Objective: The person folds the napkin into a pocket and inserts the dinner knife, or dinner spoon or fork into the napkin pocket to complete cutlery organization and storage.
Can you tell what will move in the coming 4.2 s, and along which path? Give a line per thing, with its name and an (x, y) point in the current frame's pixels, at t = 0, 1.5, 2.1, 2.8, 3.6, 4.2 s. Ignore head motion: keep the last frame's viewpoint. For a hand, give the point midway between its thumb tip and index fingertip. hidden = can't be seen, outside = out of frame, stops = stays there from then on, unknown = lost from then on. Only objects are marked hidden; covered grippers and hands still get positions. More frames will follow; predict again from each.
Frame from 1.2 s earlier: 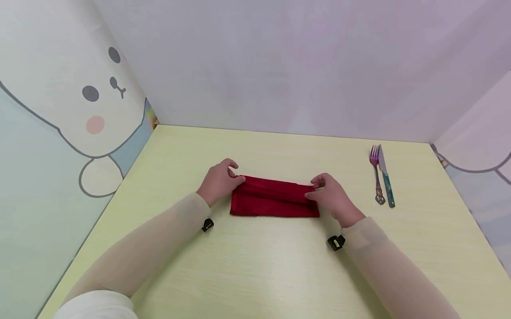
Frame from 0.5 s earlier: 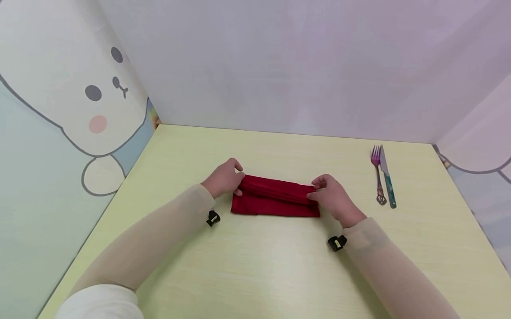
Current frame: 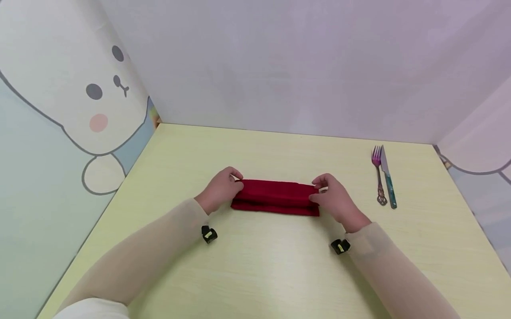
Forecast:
left hand: (241, 183) (240, 194) (239, 193) (243, 194) (265, 220) (248, 213)
right hand: (314, 190) (309, 208) (309, 209) (277, 220) (286, 221) (294, 220)

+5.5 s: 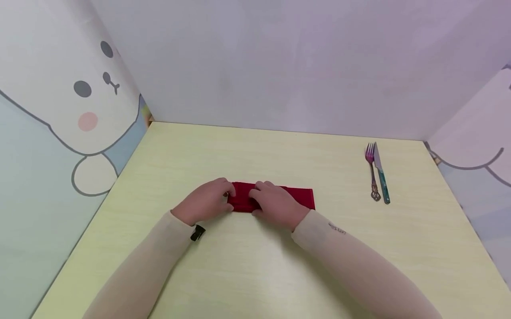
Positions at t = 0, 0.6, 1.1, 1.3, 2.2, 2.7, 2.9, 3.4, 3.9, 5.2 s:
right hand: (252, 210) (254, 197) (256, 197) (253, 206) (246, 225) (243, 226) (242, 224) (241, 223) stops

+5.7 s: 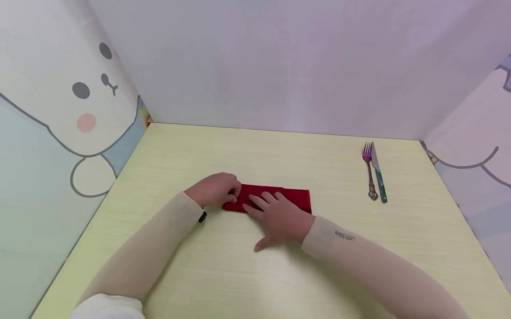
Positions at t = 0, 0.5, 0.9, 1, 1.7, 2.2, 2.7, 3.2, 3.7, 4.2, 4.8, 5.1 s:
left hand: (233, 203) (229, 201) (236, 225) (236, 225) (231, 210) (229, 209) (230, 206) (236, 187) (239, 183) (246, 200) (244, 218) (251, 216)
right hand: (249, 230) (272, 228) (279, 233) (280, 233) (290, 216) (297, 218) (301, 216) (305, 192) (306, 188) (286, 205) (285, 223) (279, 219)

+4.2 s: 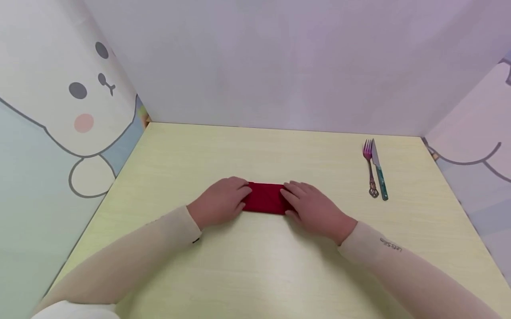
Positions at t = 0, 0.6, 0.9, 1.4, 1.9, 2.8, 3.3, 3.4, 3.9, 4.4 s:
left hand: (246, 199) (243, 217) (251, 215) unknown
right hand: (286, 204) (285, 222) (279, 218) (279, 219) (283, 235) (283, 202) (271, 192) (270, 191) (270, 188) (279, 182)

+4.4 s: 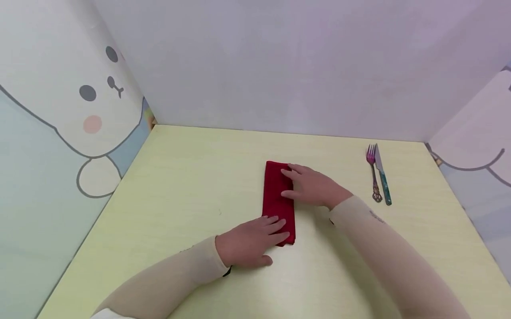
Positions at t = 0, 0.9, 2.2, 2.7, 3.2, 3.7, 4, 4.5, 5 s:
iridescent purple fork: (374, 174) (373, 173) (371, 171) (366, 172) (349, 169) (322, 167) (304, 165) (283, 162) (275, 169)
right hand: (283, 184) (373, 163) (378, 176) (366, 170) (349, 166) (321, 163) (304, 163) (284, 162) (276, 167)

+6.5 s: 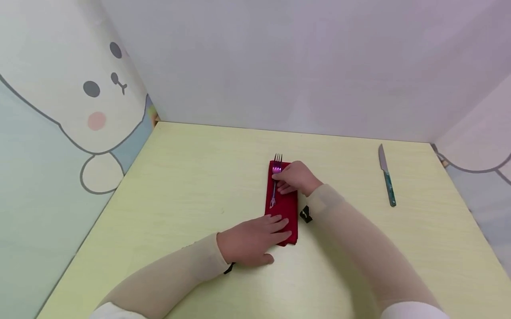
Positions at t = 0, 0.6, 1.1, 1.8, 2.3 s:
iridescent purple fork: (275, 183) (273, 192) (272, 195) stops
right hand: (275, 180) (272, 190) (270, 191) (272, 196) (272, 196)

